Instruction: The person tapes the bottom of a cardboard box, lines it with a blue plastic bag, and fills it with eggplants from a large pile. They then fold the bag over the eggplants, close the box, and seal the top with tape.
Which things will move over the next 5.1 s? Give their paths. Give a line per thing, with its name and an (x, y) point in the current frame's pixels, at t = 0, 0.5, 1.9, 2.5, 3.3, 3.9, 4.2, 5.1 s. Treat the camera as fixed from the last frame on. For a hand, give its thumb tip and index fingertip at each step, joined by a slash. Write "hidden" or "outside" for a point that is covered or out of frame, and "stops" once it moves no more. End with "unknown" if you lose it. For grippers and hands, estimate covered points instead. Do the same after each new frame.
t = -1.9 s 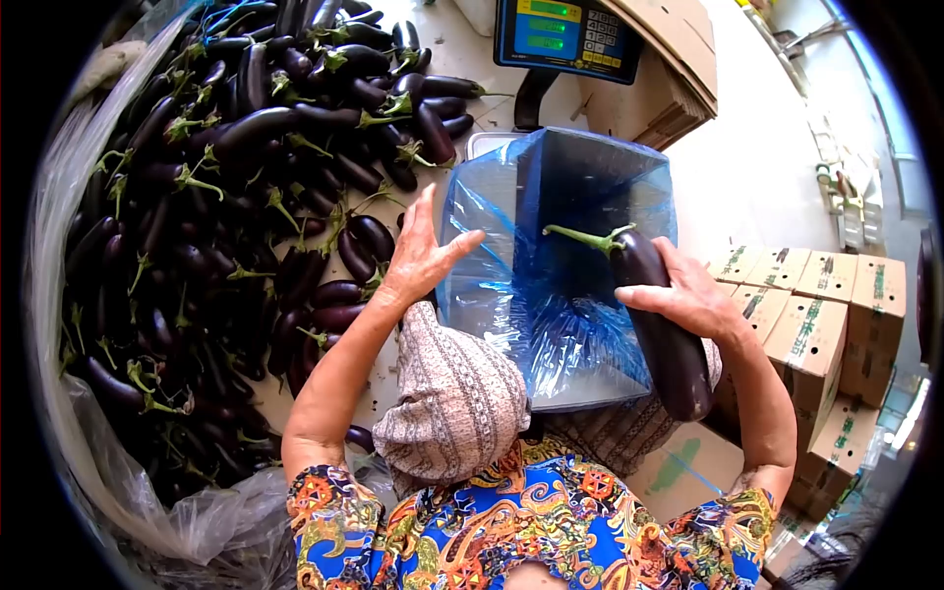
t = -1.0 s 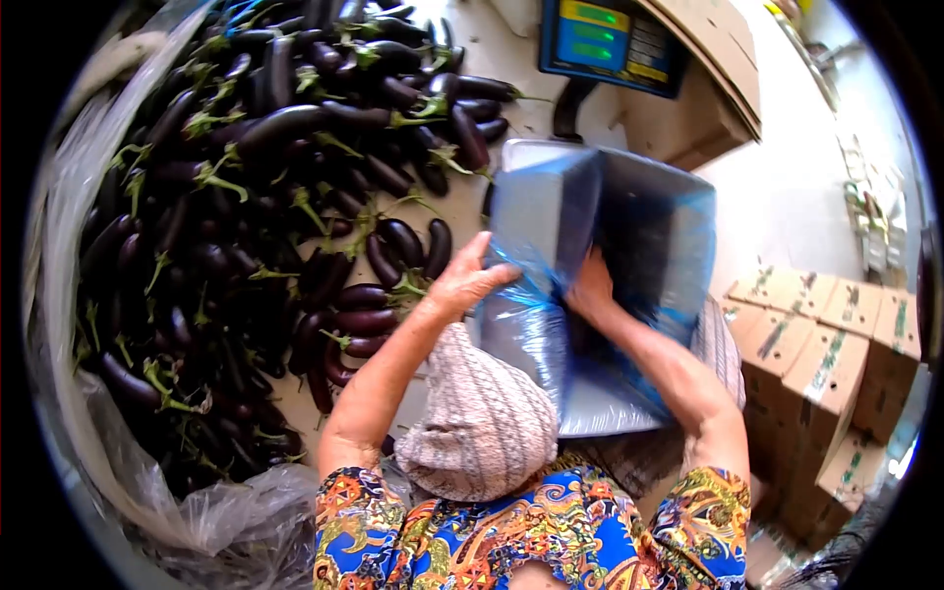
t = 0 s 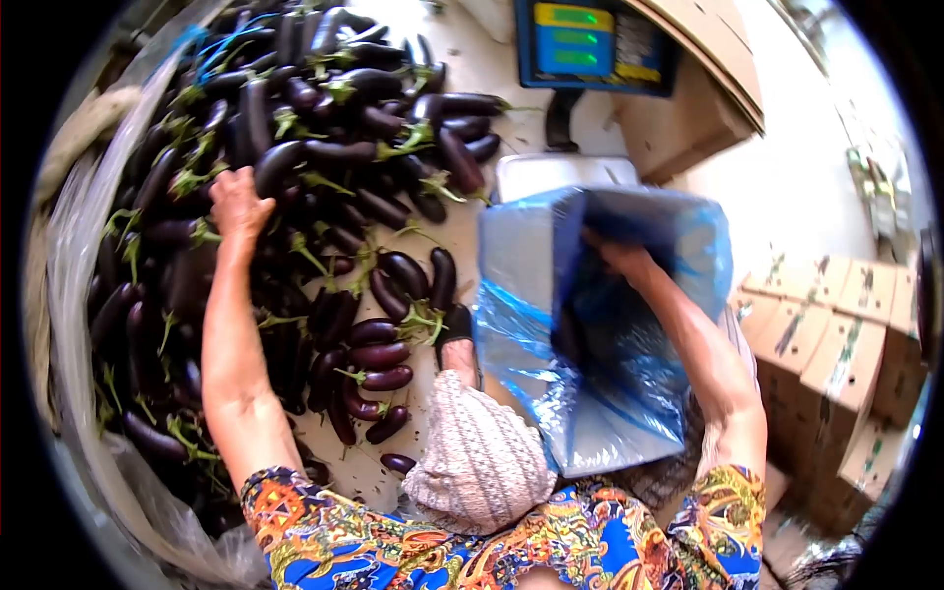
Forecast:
open cardboard box: (597, 324) (637, 346) (614, 314) (619, 314) (613, 325) (604, 322) stops
blue plastic bag: (597, 324) (644, 347) (612, 314) (617, 313) (611, 324) (604, 322) stops
long curved eggplant: (274, 165) (588, 219) hidden hidden hidden hidden hidden hidden
thick purple eggplant: (382, 208) (382, 208) (382, 208) (372, 200) (372, 197) (422, 290) (523, 318) (555, 321)
left hand: (261, 199)/(246, 170) (582, 284)/(557, 186) (393, 291)/(389, 280) (402, 224)/(409, 208) (308, 198)/(316, 191) (315, 258)/(346, 255) (380, 291)/(384, 294) (548, 284)/(569, 243)
right hand: (582, 234)/(594, 222) (649, 267)/(617, 212) (575, 275)/(583, 242) (567, 276)/(564, 264) (560, 277)/(579, 248) (504, 326)/(512, 258) (543, 386)/(527, 288) (651, 323)/(619, 268)

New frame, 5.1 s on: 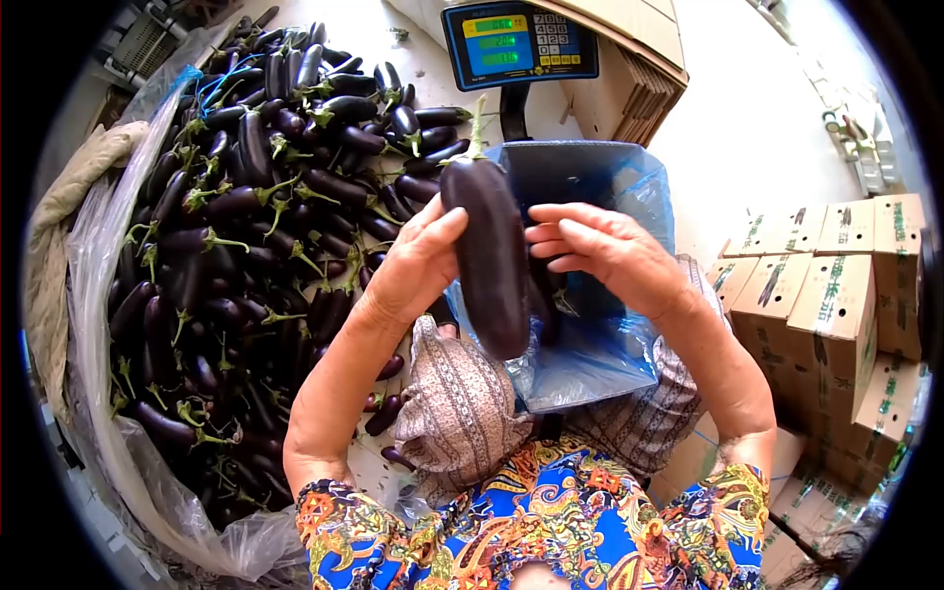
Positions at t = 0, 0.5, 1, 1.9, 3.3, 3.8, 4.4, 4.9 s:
blue plastic bag: (572, 277) (572, 277) (572, 277) (572, 277) (572, 277) (572, 277) (584, 249) (564, 265)
thick purple eggplant: (488, 254) (566, 282) (565, 287) (557, 272) (656, 201) (600, 159) (548, 255) (566, 251)
left hand: (460, 207)/(487, 187) (514, 255)/(516, 212) (441, 279)/(442, 258) (540, 261)/(554, 232) (568, 259)/(575, 247) (594, 248)/(591, 171) (547, 257)/(536, 255) (578, 237)/(549, 244)
right hand: (556, 230)/(536, 203) (565, 284)/(563, 208) (555, 277)/(573, 246) (535, 228)/(541, 221) (644, 233)/(656, 177) (658, 173)/(655, 121) (682, 113)/(677, 111) (609, 238)/(610, 236)

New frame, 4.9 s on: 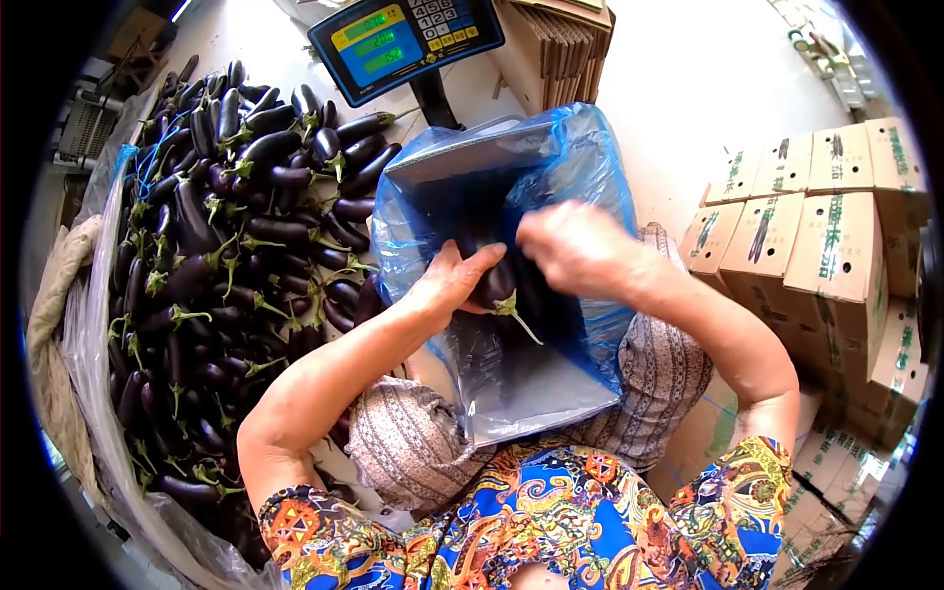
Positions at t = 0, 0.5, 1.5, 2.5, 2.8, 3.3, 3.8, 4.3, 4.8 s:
open cardboard box: (504, 280) (504, 280) (486, 284) (498, 296) stops
blue plastic bag: (509, 273) (509, 273) (485, 270) (499, 274) stops
small purple eggplant: (366, 304) (366, 304) (366, 304) (366, 304) (366, 304) (366, 304) (338, 307) (281, 354) (305, 341)
left hand: (503, 245)/(482, 253) (495, 272)/(469, 234) (417, 302)/(365, 249) (417, 309)/(401, 266) (413, 310)/(404, 269) (367, 324)/(343, 303) (335, 318)/(342, 303) (283, 370)/(271, 364) (308, 406)/(292, 397)
right hand: (537, 241)/(540, 236) (484, 207)/(484, 202) (499, 338)/(523, 325) (494, 348)/(508, 333) (503, 304)/(506, 272) (507, 253)/(502, 225) (471, 275)/(479, 262) (495, 287)/(498, 267) (494, 293)/(498, 276)

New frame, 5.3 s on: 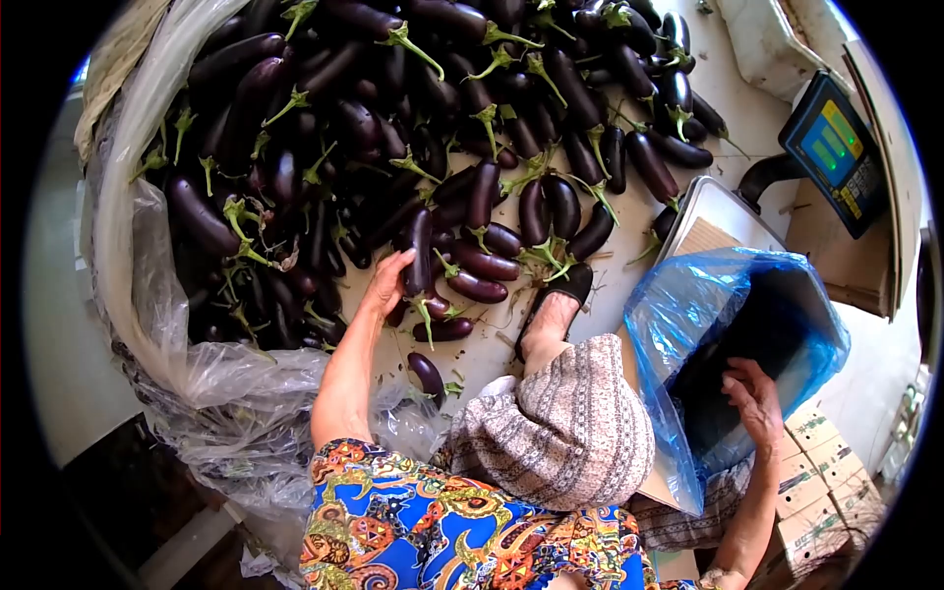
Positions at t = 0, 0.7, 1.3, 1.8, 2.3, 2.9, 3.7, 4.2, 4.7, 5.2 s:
dark purple eggplant: (420, 252) (880, 365) (747, 327) (730, 355) hidden hidden hidden hidden hidden hidden
reddish purple eggplant: (649, 165) (649, 165) (649, 165) (660, 137) (814, 361) (729, 337) (742, 342) stops
long dark eggplant: (680, 150) (680, 150) (680, 150) (680, 150) (680, 150) (680, 150) (739, 181) (806, 412) (705, 322) (701, 337)
left hand: (413, 252)/(420, 251) (801, 434)/(872, 323) (640, 213)/(639, 189) (678, 166)/(656, 139) (766, 418)/(809, 326) (669, 170)/(680, 148) (729, 191)/(726, 189) (704, 354)/(716, 330) (687, 310)/(692, 307) (669, 327)/(676, 323)
right hand: (727, 381)/(730, 363) (870, 398)/(879, 331) (725, 332)/(753, 322) (725, 339)/(736, 328) (805, 386)/(826, 340) (723, 319)/(763, 302) (768, 381)/(775, 341) (814, 434)/(799, 405) (701, 323)/(727, 312) (682, 362)/(729, 315)

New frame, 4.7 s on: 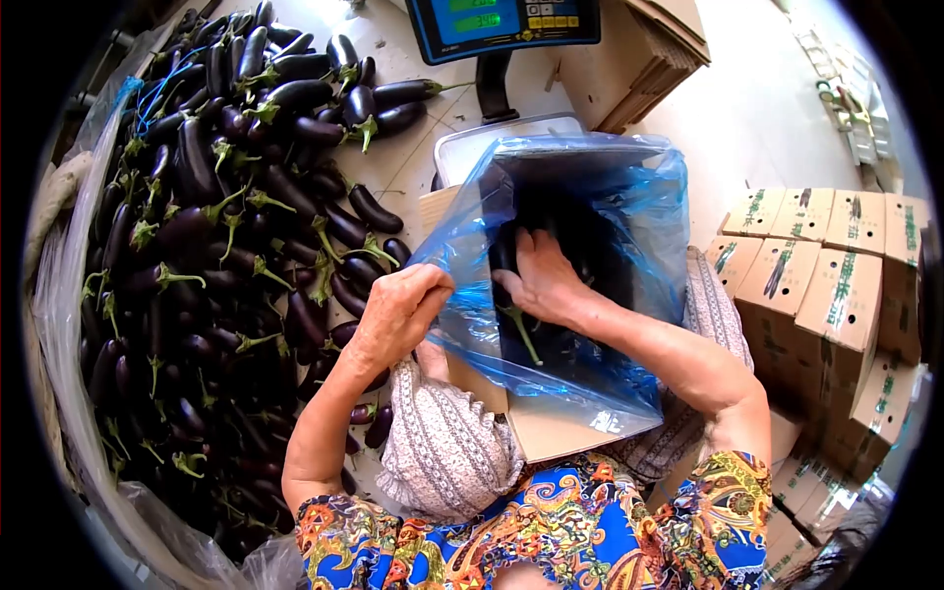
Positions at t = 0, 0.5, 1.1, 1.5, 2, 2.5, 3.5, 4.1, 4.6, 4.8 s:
blue plastic bag: (561, 280) (556, 284) (554, 286) (547, 296) (582, 309) (600, 305) (571, 281) (556, 298) (544, 331) (556, 300)
large eggplant with long stem: (291, 193) (291, 193) (291, 193) (302, 200) (507, 294) (586, 333) (578, 296) (577, 327) stops
left hand: (446, 293)/(448, 286) (451, 315)/(456, 306) (325, 237)/(305, 236) (313, 227)/(318, 230) (384, 309)/(404, 243) (574, 274)/(602, 288) (582, 269)/(604, 251) (458, 358)/(478, 320) (392, 384)/(408, 381) (420, 348)/(427, 340)
right hand: (498, 274)/(525, 235) (524, 312)/(518, 242) (535, 337)/(534, 302) (549, 502)/(538, 489) (535, 487)/(534, 479) (535, 489)/(531, 482) (586, 329)/(583, 311) (551, 417)/(560, 413) (530, 485)/(520, 469) (522, 489)/(518, 471)

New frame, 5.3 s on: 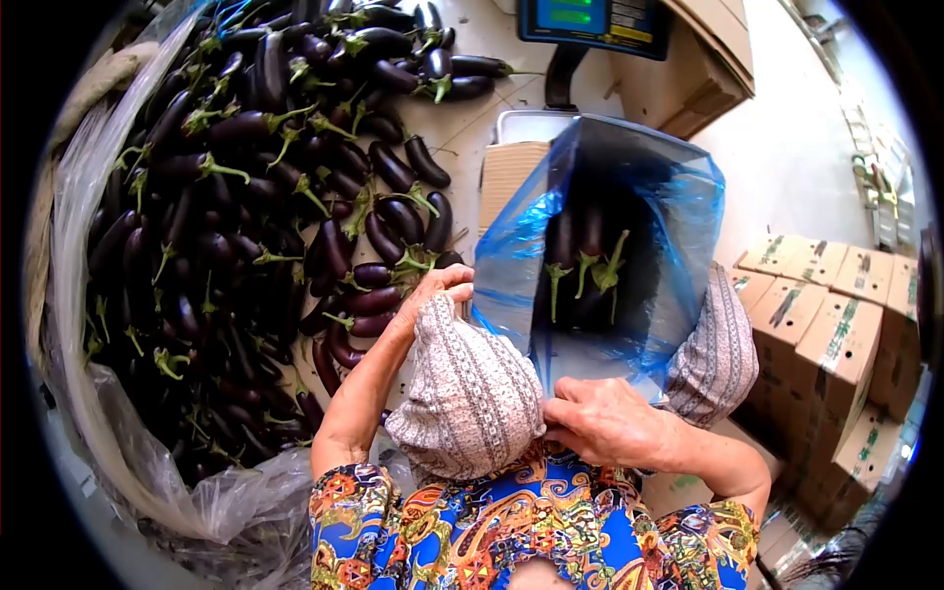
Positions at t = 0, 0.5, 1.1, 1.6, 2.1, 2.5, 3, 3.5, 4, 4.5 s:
large eggplant with long stem: (594, 301) hidden hidden (596, 299) (641, 296) (676, 276) (673, 278) (677, 283) (677, 275) (669, 277)
plump dark eggplant: (391, 165) (391, 165) (391, 165) (391, 165) (391, 165) (391, 165) (391, 165) (391, 165) (391, 169) (459, 191)
left hand: (471, 291)/(479, 286) (430, 314)/(435, 307) (299, 320)/(277, 309) (300, 321)/(275, 307) (305, 342)/(281, 324) (312, 374)/(286, 365) (350, 271)/(320, 267) (354, 251)/(346, 223) (393, 186)/(409, 158) (470, 193)/(465, 127)
right hand: (558, 437)/(557, 418) (596, 326)/(590, 315) (612, 283)/(609, 270) (610, 260)/(615, 243) (679, 231)/(680, 244) (722, 170)/(710, 190) (695, 165)/(686, 187) (696, 171)/(689, 187) stops

